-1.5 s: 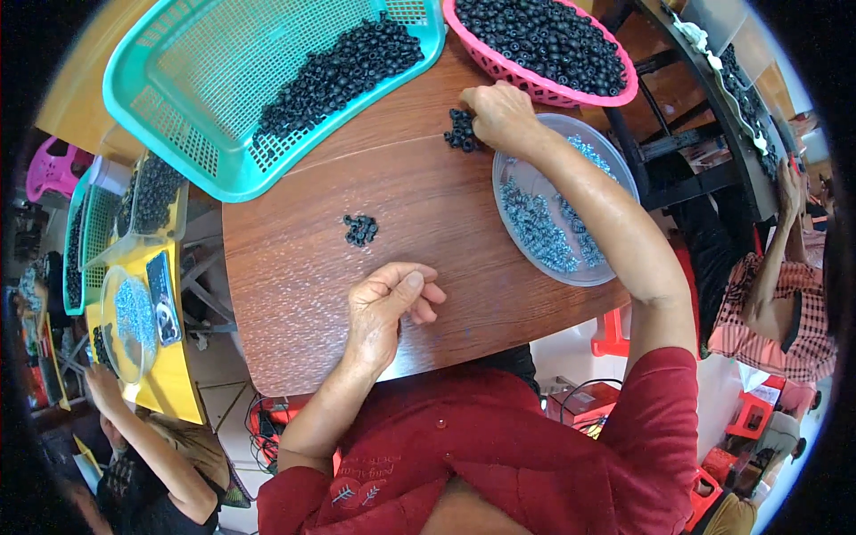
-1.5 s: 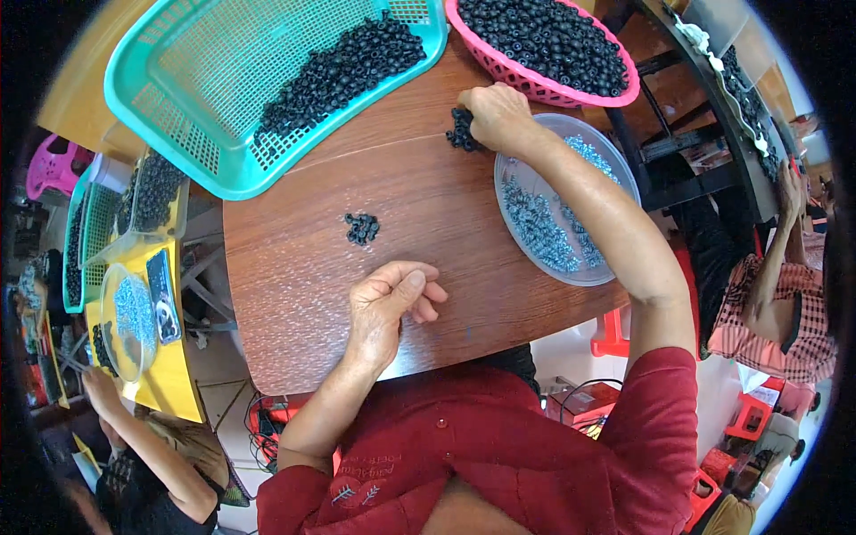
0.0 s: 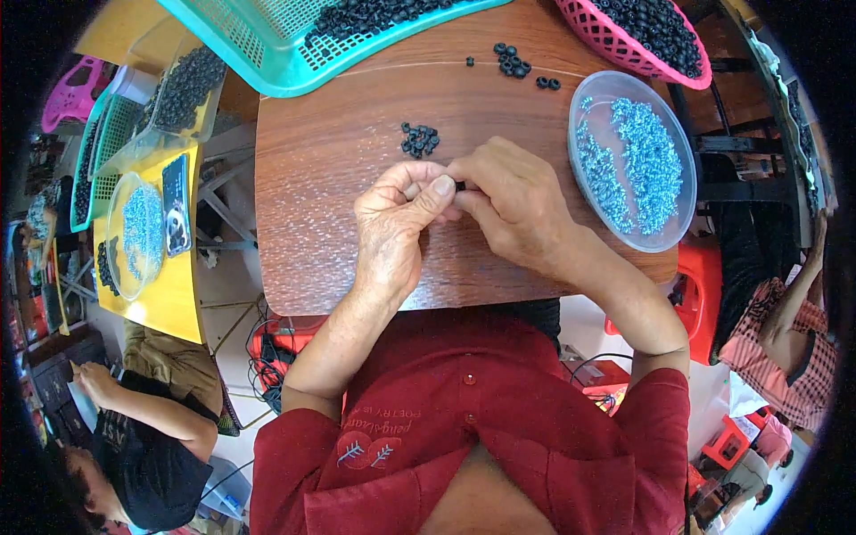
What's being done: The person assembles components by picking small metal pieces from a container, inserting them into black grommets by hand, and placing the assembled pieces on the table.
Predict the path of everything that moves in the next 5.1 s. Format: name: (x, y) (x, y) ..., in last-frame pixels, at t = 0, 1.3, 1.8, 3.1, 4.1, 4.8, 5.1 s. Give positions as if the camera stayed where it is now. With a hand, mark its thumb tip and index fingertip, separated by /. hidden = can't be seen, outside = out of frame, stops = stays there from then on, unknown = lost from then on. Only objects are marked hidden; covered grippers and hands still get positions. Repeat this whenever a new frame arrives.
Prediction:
black grommet: (460, 186) (457, 210) (455, 232) (457, 226) (478, 206) (462, 189) (454, 191)
small metal spring: hidden hidden hidden hidden (561, 173) (468, 181) (462, 186)
left hand: (446, 185)/(443, 174) (453, 217)/(459, 194) (454, 237)/(455, 222) (455, 232)/(453, 215) (470, 212)/(477, 196) (452, 196)/(460, 181) (446, 200)/(452, 184)
right hand: (462, 203)/(459, 182) (474, 211)/(472, 198) (641, 170)/(638, 160) (623, 163)/(623, 157) (573, 174)/(560, 164) (475, 195)/(469, 181) (471, 197)/(471, 182)

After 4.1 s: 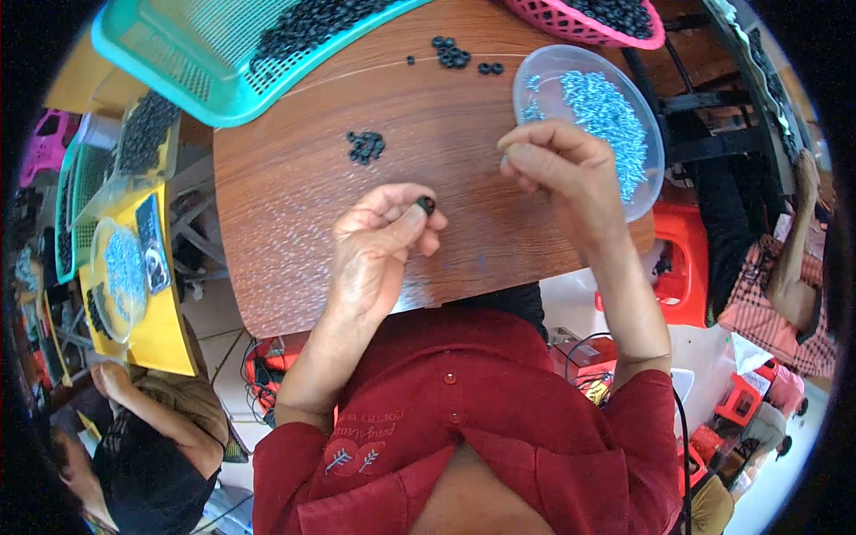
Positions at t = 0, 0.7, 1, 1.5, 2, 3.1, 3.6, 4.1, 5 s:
black grommet: (425, 205) (407, 190) (399, 194) (394, 198) (389, 202) (395, 191) (421, 201) (427, 206) (436, 208)
small metal spring: (506, 156) (410, 181) (405, 187) hidden hidden hidden hidden hidden hidden
small black plastic insert: (411, 60) (411, 60) (411, 60) (411, 60) (411, 60) hidden (430, 197) (438, 200) (448, 198)
left hand: (417, 211)/(424, 195) (397, 198)/(405, 183) (391, 204)/(398, 186) (396, 202)/(396, 184) (384, 209)/(390, 191) (395, 200)/(394, 184) (417, 213)/(416, 190) (425, 217)/(421, 193) (434, 217)/(431, 195)
right hand: (517, 155)/(504, 148) (419, 194)/(412, 181) (416, 197)/(412, 181) (417, 227)/(402, 191) (427, 63)/(423, 54) (418, 222)/(413, 210) (447, 202)/(442, 189) (450, 207)/(446, 192) (460, 200)/(450, 180)

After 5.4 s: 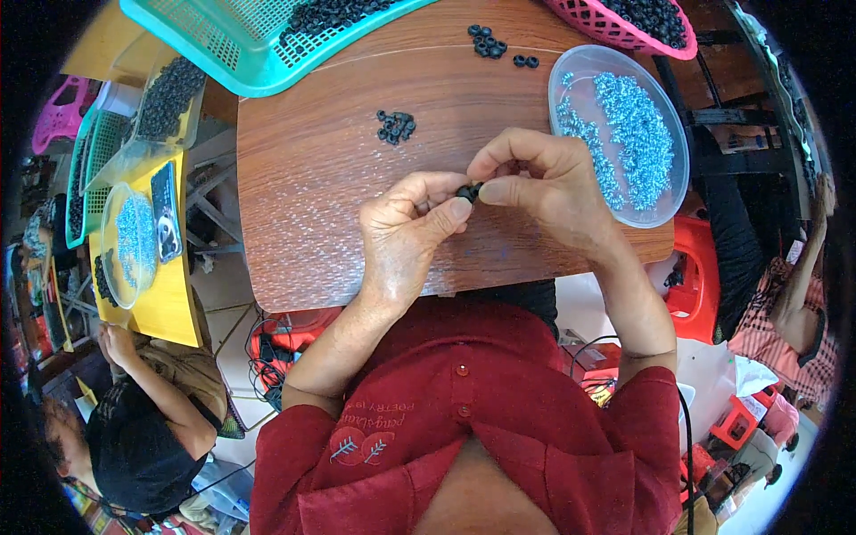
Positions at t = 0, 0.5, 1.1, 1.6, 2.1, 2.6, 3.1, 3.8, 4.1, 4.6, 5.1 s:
black grommet: (465, 193) (465, 191) (471, 195) (467, 187) (477, 188) (476, 192) (474, 190) (471, 201) (481, 187) (484, 186) (595, 51)
left hand: (465, 208)/(462, 185) (467, 201)/(464, 184) (465, 198)/(466, 190) (456, 183)/(460, 177) (461, 188)/(482, 206) (460, 189)/(481, 203) (455, 193)/(477, 195) (459, 192)/(479, 205) (467, 182)/(486, 197) (469, 180)/(487, 194) (465, 182)/(477, 188)
right hand: (488, 194)/(480, 179) (480, 191)/(479, 175) (485, 199)/(486, 191) (468, 217)/(475, 183) (477, 209)/(487, 177) (481, 221)/(483, 183) (474, 210)/(482, 172) (484, 235)/(485, 204) (480, 211)/(489, 173) (482, 209)/(492, 186) (594, 71)/(606, 46)

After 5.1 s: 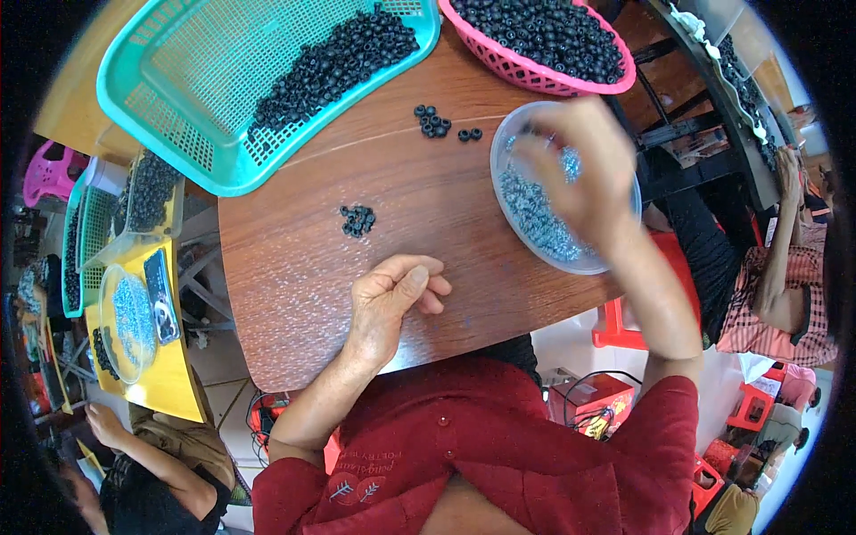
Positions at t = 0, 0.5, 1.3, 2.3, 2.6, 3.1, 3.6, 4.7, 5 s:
black grommet: (476, 134) (476, 134) hidden (424, 271) (424, 273) (427, 283) (434, 278) stops
black grommet: (464, 135) (464, 135) (448, 149) (427, 157) stops
left hand: (423, 271)/(436, 272) (423, 272)/(435, 270) (430, 271)/(441, 268) (402, 267)/(424, 263) (402, 273)/(421, 267) (415, 279)/(429, 268) (428, 279)/(436, 281) stops
right hand: (527, 147)/(534, 122) (601, 20)/(608, 2) (458, 153)/(454, 140) (430, 291)/(417, 267) (431, 287)/(422, 268) (439, 291)/(432, 274) (568, 180)/(566, 168) (540, 165)/(547, 163) (554, 169)/(555, 170)

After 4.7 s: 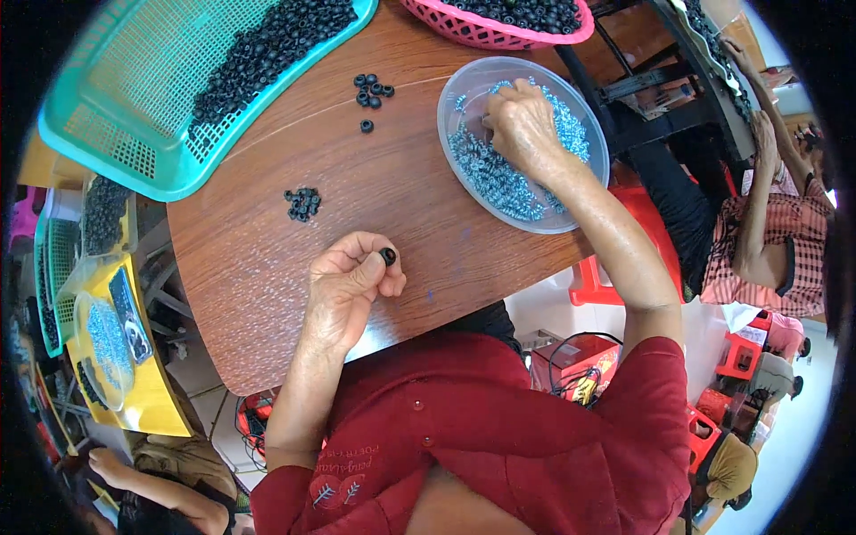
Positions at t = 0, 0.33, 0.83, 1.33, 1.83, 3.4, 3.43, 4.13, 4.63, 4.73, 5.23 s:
black grommet: (388, 255) (388, 257) (461, 182) (517, 165) (516, 132) (503, 107) (499, 117) (443, 206) (405, 214) (394, 217) (367, 235)
small metal spring: hidden hidden (499, 156) (507, 158) (514, 160) (528, 146) (526, 147) hidden hidden hidden hidden
left hand: (376, 256)/(387, 254) (378, 258)/(389, 254) (469, 202)/(452, 179) (506, 171)/(514, 152) (516, 149)/(511, 129) (501, 115)/(495, 107) (502, 123)/(494, 114) (440, 214)/(437, 195) (398, 227)/(399, 209) (391, 227)/(392, 210) (359, 245)/(365, 226)
right hand: (489, 121)/(497, 118) (504, 123)/(506, 123) (510, 154)/(501, 165) (515, 175)/(504, 191) (517, 167)/(507, 193) (535, 159)/(533, 152) (534, 160)/(533, 152) (470, 213)/(461, 195) (440, 251)/(413, 219) (432, 249)/(403, 218) (392, 260)/(379, 248)

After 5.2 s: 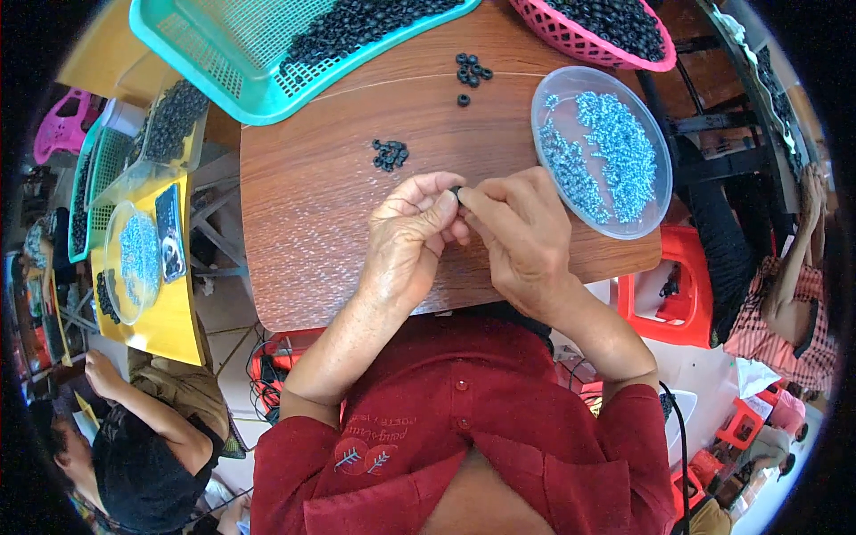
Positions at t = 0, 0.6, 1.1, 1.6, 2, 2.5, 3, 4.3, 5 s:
black grommet: (456, 193) (417, 224) (411, 220) (441, 207) (462, 196) (479, 197) (487, 210) (505, 219) (508, 207)
small black plastic insert: hidden hidden hidden hidden (471, 204) (495, 203) (498, 209) hidden hidden
left hand: (448, 199)/(455, 184) (409, 230)/(417, 215) (404, 226)/(411, 213) (433, 212)/(441, 200) (457, 201)/(460, 188) (474, 204)/(474, 188) (484, 216)/(484, 201) (497, 218)/(499, 218) (493, 200)/(498, 203)
right hand: (477, 219)/(471, 202) (404, 140)/(403, 129) (376, 130)/(388, 121) (469, 182)/(465, 180) (475, 213)/(483, 202) (503, 217)/(503, 201) (509, 218)/(510, 204) (516, 225)/(522, 213) (504, 222)/(516, 202)

